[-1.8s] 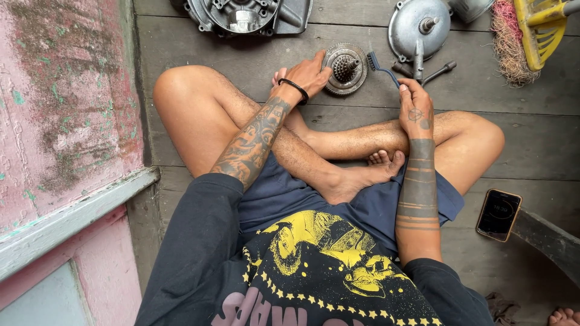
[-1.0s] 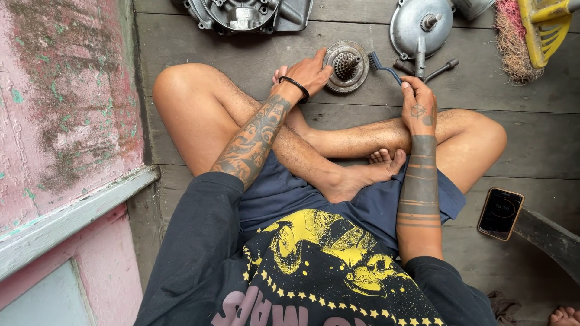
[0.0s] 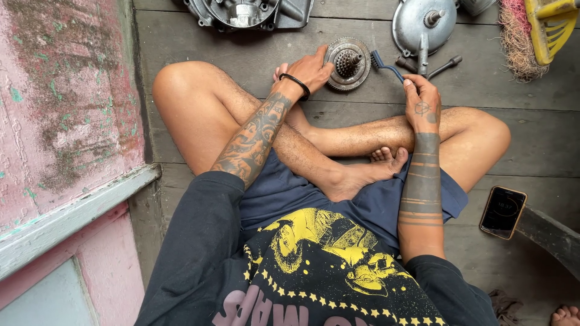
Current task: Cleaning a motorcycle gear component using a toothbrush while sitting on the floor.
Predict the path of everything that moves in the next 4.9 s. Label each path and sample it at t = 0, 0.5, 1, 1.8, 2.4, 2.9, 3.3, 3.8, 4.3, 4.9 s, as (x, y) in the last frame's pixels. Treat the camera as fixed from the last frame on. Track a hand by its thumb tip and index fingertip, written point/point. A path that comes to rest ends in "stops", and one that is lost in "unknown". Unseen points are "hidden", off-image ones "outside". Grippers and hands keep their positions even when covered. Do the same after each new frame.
left hand: (327, 65)/(323, 46) (326, 66)/(323, 48) (325, 66)/(322, 48) (325, 66)/(322, 49) (325, 68)/(321, 49) (324, 68)/(317, 48) (324, 67)/(318, 65) stops

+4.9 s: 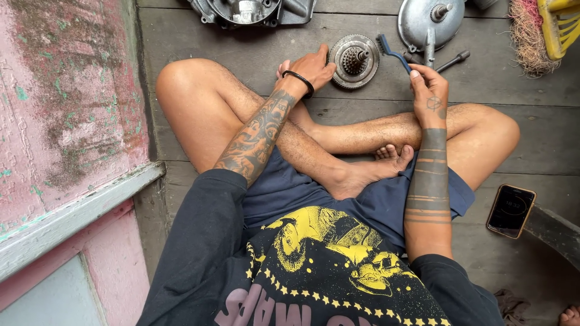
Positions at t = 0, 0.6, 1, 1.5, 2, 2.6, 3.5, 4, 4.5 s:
metal gear cluster: (353, 61) (353, 60) (354, 60) (354, 61) (354, 61) (355, 59) (356, 59) (374, 75) (374, 75)
blue toothbrush: (399, 55) (396, 59) (399, 58) (396, 59) (397, 57) (401, 57) (401, 52) (447, 47) (455, 89)
left hand: (328, 65)/(323, 56) (328, 65)/(324, 56) (327, 63)/(320, 56) (328, 67)/(326, 54) (328, 65)/(320, 56) (329, 67)/(326, 57) (331, 69)/(325, 70) (334, 75)/(332, 75) (316, 88)/(322, 78)
right hand: (413, 73)/(409, 67) (411, 75)/(408, 68) (415, 75)/(412, 69) (411, 76)/(409, 69) (412, 74)/(408, 67) (416, 73)/(412, 68) (416, 73)/(411, 66) (456, 75)/(441, 72) (464, 110)/(434, 113)

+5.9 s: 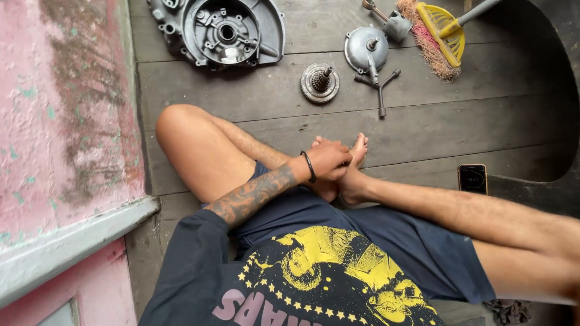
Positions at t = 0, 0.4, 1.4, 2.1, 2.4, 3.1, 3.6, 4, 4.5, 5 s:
metal gear cluster: (320, 82) (320, 82) (313, 79) (315, 75) (315, 73) (314, 72) (315, 71) (312, 73) (312, 75) (312, 83)
blue toothbrush: hidden hidden (350, 71) (343, 53) (345, 60) (350, 73) (350, 68) (342, 75) (340, 78) (339, 83)
left hand: (344, 169)/(342, 163) (319, 116)/(320, 111) (299, 96)/(309, 46) (301, 93)/(317, 43) (301, 92)/(316, 42) (302, 93)/(316, 42) (303, 93)/(315, 41) (302, 94)/(312, 43) (308, 98)/(310, 47) (306, 105)/(310, 59)
right hand: (322, 158)/(312, 144) (321, 127)/(319, 121) (364, 82)/(357, 75) (361, 61)/(352, 54) (360, 67)/(352, 60) (362, 84)/(356, 76) (361, 84)/(354, 76) (357, 88)/(352, 77) (351, 91)/(346, 85) (348, 94)/(344, 87)

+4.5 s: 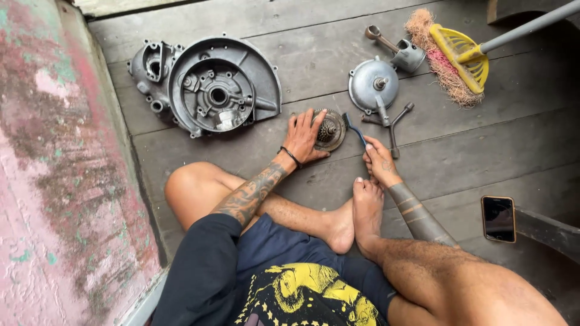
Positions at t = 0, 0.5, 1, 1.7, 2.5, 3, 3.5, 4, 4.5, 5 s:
blue toothbrush: (357, 131) (356, 130) (354, 130) (351, 119) (357, 117) (354, 116) (356, 120) stops
right hand: (371, 147)/(365, 138) (366, 143)/(361, 133) (366, 143)/(361, 133) (363, 130)/(355, 117) (367, 125)/(361, 114) (366, 123)/(359, 111) (366, 128)/(359, 116) (364, 131)/(359, 120) stops

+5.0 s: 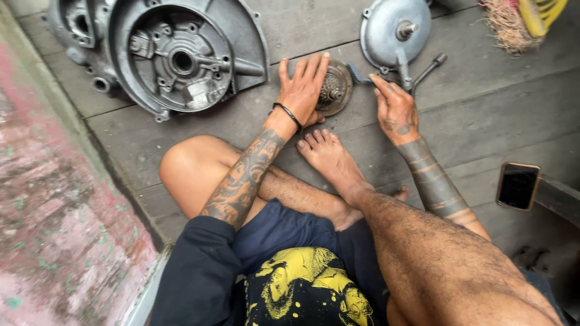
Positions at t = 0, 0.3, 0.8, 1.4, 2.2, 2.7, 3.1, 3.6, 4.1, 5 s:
blue toothbrush: (365, 81) (371, 90) (366, 80) (375, 90) (387, 90) (376, 96) (380, 86) (375, 92) (372, 91) (370, 90)
left hand: (317, 116)/(324, 52) (318, 115)/(327, 50) (317, 118)/(327, 53) (325, 121)/(326, 53) (321, 120)/(305, 98) (326, 123)/(332, 61) (331, 122)/(329, 58) (333, 121)/(328, 51) (326, 119)/(332, 55) (324, 117)/(332, 62)
right hand: (380, 94)/(373, 76) (381, 102)/(376, 86) (379, 95)/(374, 77) (382, 107)/(377, 91) (393, 107)/(390, 89) (383, 108)/(377, 90) (385, 101)/(379, 82) (383, 103)/(376, 88) (375, 99)/(366, 82) (378, 99)/(369, 79)

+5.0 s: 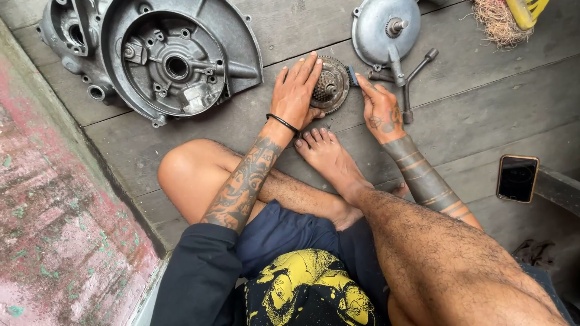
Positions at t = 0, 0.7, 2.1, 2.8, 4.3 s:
metal gear cluster: (327, 85) (325, 85) (341, 82) (338, 90) (334, 86)
blue toothbrush: (359, 85) (362, 88) (354, 124) (369, 99) (359, 118)
left hand: (316, 114)/(320, 60) (316, 114)/(314, 61) (323, 81)/(330, 65) (322, 101)/(336, 91) (327, 114)/(325, 91)
right hand: (368, 94)/(358, 75) (369, 98)/(360, 81) (308, 133)/(315, 124) (300, 139)/(302, 140) (314, 131)/(318, 133)

